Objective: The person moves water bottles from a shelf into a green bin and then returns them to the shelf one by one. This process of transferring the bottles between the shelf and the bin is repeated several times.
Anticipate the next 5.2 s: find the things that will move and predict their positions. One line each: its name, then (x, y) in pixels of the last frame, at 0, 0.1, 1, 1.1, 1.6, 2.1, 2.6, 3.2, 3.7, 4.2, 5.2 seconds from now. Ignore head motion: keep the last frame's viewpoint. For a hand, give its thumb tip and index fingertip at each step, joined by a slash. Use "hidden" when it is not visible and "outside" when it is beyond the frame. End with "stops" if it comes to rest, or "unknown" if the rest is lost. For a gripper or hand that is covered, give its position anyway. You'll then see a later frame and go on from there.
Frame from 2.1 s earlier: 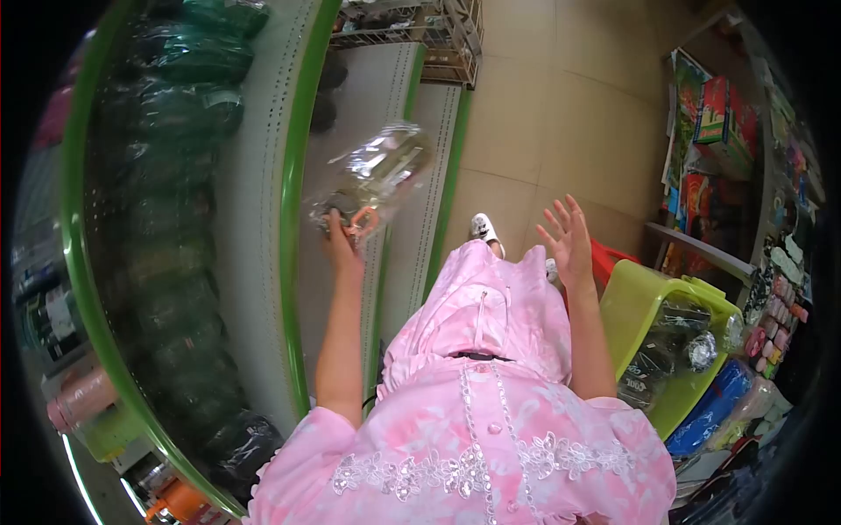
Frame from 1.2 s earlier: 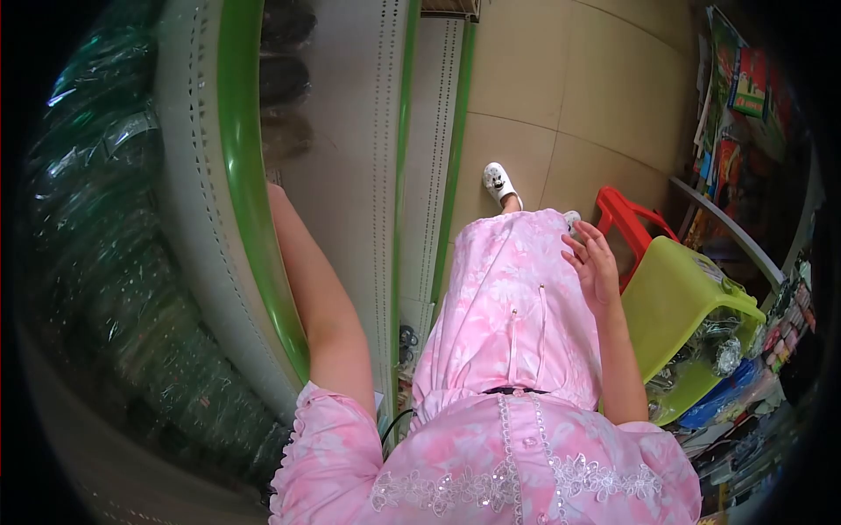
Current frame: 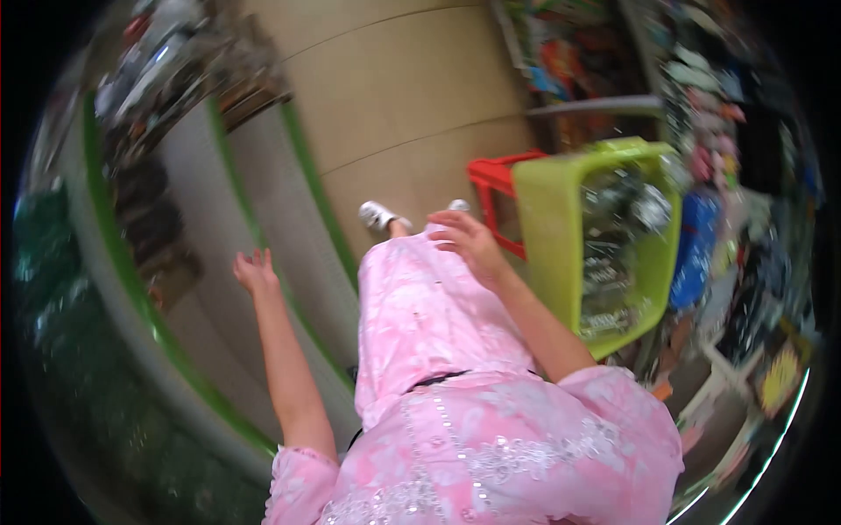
purple-gray bottle with dark cap: (648, 210) (648, 210) (648, 210) (648, 210) (648, 210) (647, 218) (672, 240) (531, 227) (290, 289) (198, 328) (179, 258)
left hand: (234, 256)/(232, 262) (302, 232)/(295, 232) (456, 250)/(441, 232) (464, 246)/(450, 228) (491, 238)/(480, 220) (492, 249)/(481, 231) (581, 257)/(561, 217) (533, 304)/(496, 251) (292, 336)/(266, 340) (199, 336)/(188, 366) (179, 263)/(150, 284)
right hand: (445, 231)/(437, 217) (498, 239)/(491, 215) (598, 242)/(613, 236) (614, 261)/(630, 257) (627, 267)/(646, 269) (639, 226)/(679, 217) (712, 294)/(713, 276) (623, 229)/(591, 202) (466, 244)/(464, 214) (411, 258)/(421, 235) (380, 243)/(380, 225)

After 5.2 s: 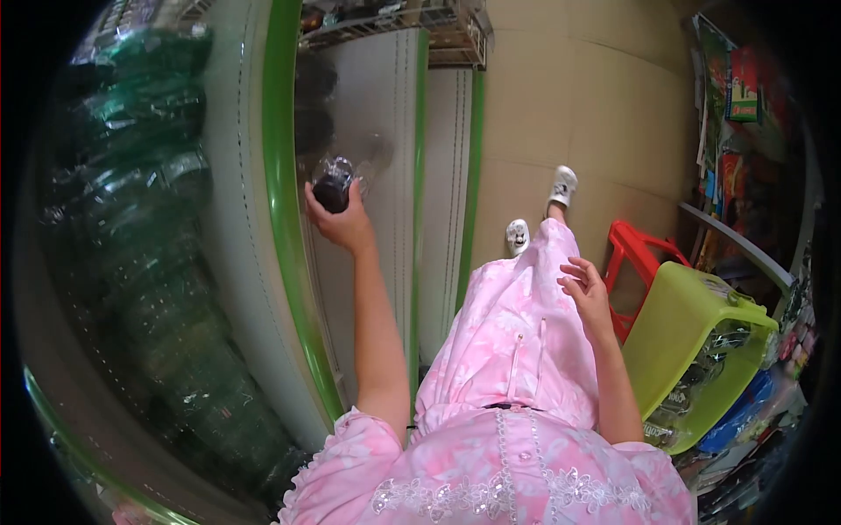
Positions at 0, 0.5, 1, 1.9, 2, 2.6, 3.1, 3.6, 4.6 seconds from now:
purple-gray bottle with dark cap: (350, 171) (333, 61) (335, 68) (326, 65) (342, 67) stops
left hand: (354, 180)/(310, 183) (336, 55)/(294, 57) (314, 55)/(281, 61) (314, 55)/(274, 68) (320, 54)/(276, 63) (433, 193)/(409, 177) (588, 322)/(598, 305) (652, 382)/(663, 370) (622, 398)/(636, 385)
right hand: (564, 277)/(568, 259) (611, 184)/(610, 173) (609, 153)/(606, 144) (608, 170)/(607, 161) (611, 173)/(611, 164) (612, 262)/(615, 247) (656, 349)/(670, 338) (678, 436)/(682, 448) (743, 328)/(736, 328)

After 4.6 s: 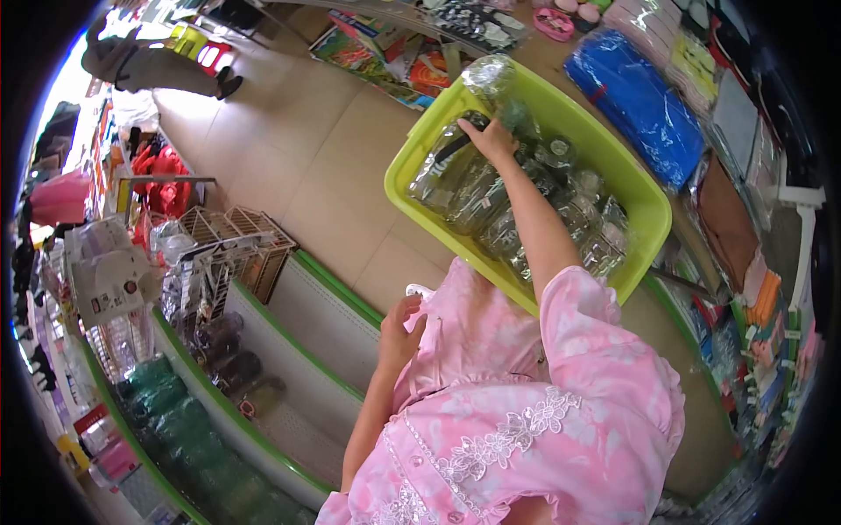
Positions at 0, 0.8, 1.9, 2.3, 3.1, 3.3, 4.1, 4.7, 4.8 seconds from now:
clear bottle with black cap and strap: (447, 160) (462, 155) (308, 340) (250, 362) (228, 348) (227, 349) (234, 351) stops
left hand: (425, 317)/(418, 298) (429, 307)/(423, 286) (350, 338)/(296, 324) (254, 352)/(243, 383) (225, 343)/(227, 372) (225, 344)/(226, 373) (278, 328)/(277, 344) (370, 280)/(365, 269) (373, 285)/(368, 274)
right hand: (458, 124)/(489, 124) (477, 128)/(498, 124) (330, 337)/(302, 301) (308, 339)/(293, 307) (301, 330)/(297, 313) (301, 332)/(296, 316) (312, 321)/(306, 303) (473, 122)/(498, 79) (467, 98)/(488, 56)

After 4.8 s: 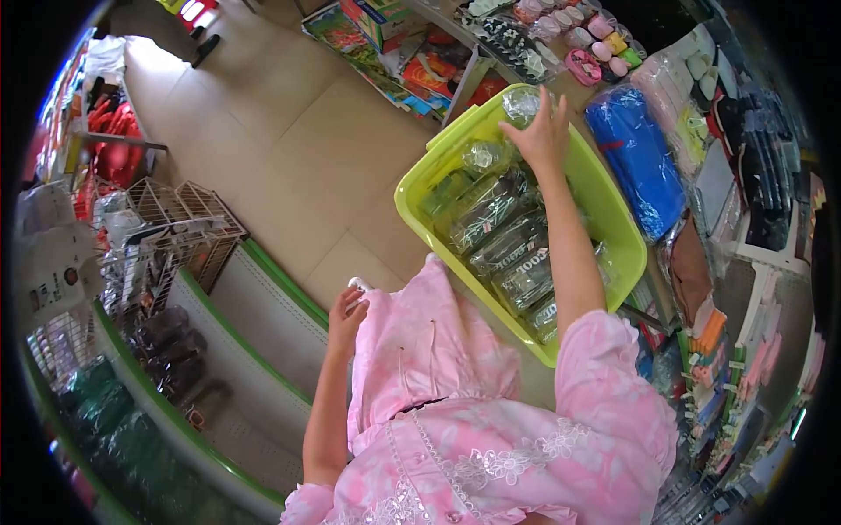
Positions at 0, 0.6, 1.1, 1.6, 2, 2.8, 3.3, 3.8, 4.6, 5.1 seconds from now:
clear bottle with gray-green cap: (523, 112) (589, 157) (345, 313) (272, 381) (205, 393) (197, 383) stops
left hand: (366, 302)/(355, 287) (407, 299)/(388, 273) (316, 389)/(278, 339) (278, 410)/(261, 404) (217, 386)/(202, 399) (198, 382)/(186, 398) (214, 380)/(207, 383) (319, 346)/(312, 336) (383, 353)/(375, 340) (406, 335)/(397, 314)
right hand: (505, 125)/(542, 91) (646, 183)/(657, 165) (420, 272)/(393, 263) (303, 336)/(308, 321) (350, 335)/(357, 324) (356, 347)/(358, 338) (360, 345)/(360, 337) (397, 320)/(398, 303) (495, 174)/(527, 166) (491, 203)/(518, 184)

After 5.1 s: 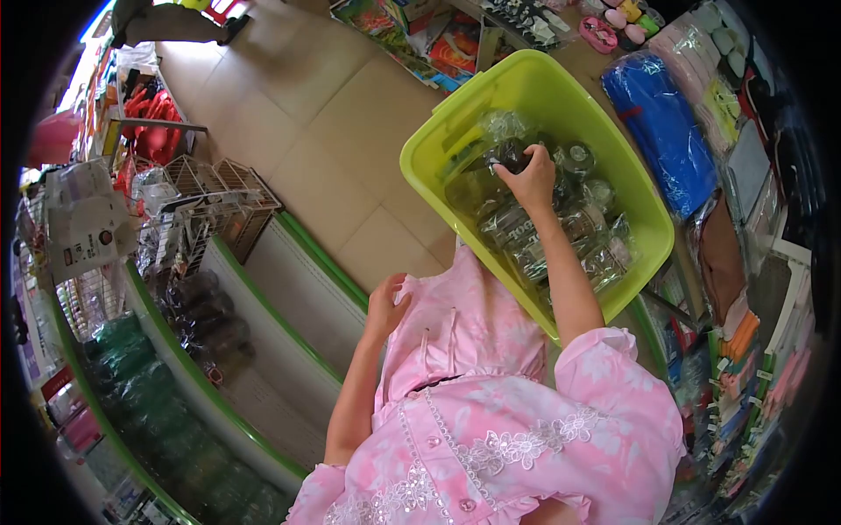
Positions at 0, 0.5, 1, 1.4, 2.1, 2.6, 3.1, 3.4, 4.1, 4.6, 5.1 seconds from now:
smoky bottle with black cap: (489, 176) (493, 167) (381, 243) (322, 319) (257, 380) (256, 376) (250, 380) stops
COOL bottle with dark cap: (515, 220) (515, 220) hidden hidden hidden hidden hidden hidden (525, 210) (520, 199) (520, 194)
left hand: (410, 297)/(402, 276) (412, 287)/(402, 261) (418, 278)/(349, 228) (342, 321)/(305, 307) (248, 387)/(254, 410) (246, 384)/(254, 405) (251, 375)/(267, 400) (308, 332)/(306, 345) (375, 285)/(362, 276) (407, 258)/(396, 242) (447, 257)/(440, 233)
right hand: (497, 166)/(525, 147) (504, 178)/(530, 142) (410, 261)/(398, 202) (331, 332)/(300, 298) (341, 332)/(326, 310) (342, 331)/(328, 315) (346, 329)/(334, 314) (347, 314)/(335, 297) (546, 168)/(575, 168) (539, 177)/(558, 168) (537, 184)/(551, 163)

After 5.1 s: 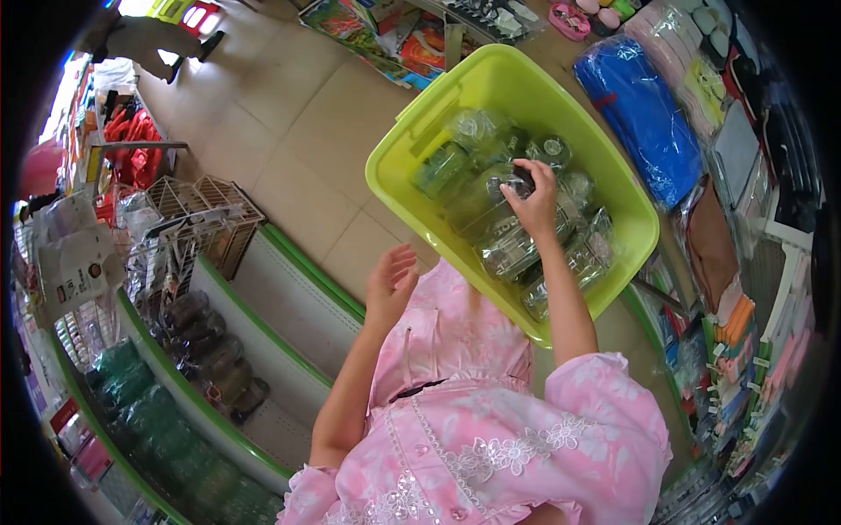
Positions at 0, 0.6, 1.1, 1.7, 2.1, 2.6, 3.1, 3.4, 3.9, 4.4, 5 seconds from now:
COOL bottle with dark cap: (489, 199) (364, 265) (273, 353) (268, 406) (266, 405) (269, 406) (265, 410) stops
COOL bottle with pale pink cap: (520, 243) (520, 243) (520, 243) (520, 243) (520, 243) (520, 243) (520, 243) (520, 243) (520, 243) (504, 207) (507, 180)
left hand: (417, 270)/(410, 245) (431, 281)/(366, 222) (327, 346)/(278, 344) (269, 405)/(272, 426) (271, 400)/(275, 420) (276, 399)/(282, 420) (275, 399)/(285, 416) (298, 381)/(300, 395) (322, 328)/(313, 324) (364, 296)/(359, 284) (398, 255)/(381, 227)
right hand: (508, 186)/(521, 163) (430, 239)/(441, 178) (305, 349)/(276, 314) (324, 360)/(309, 341) (324, 363)/(313, 347) (323, 361)/(315, 348) (332, 358)/(324, 346) (334, 358)/(323, 346) (399, 275)/(402, 251) (523, 181)/(547, 193) (538, 182)/(565, 161)

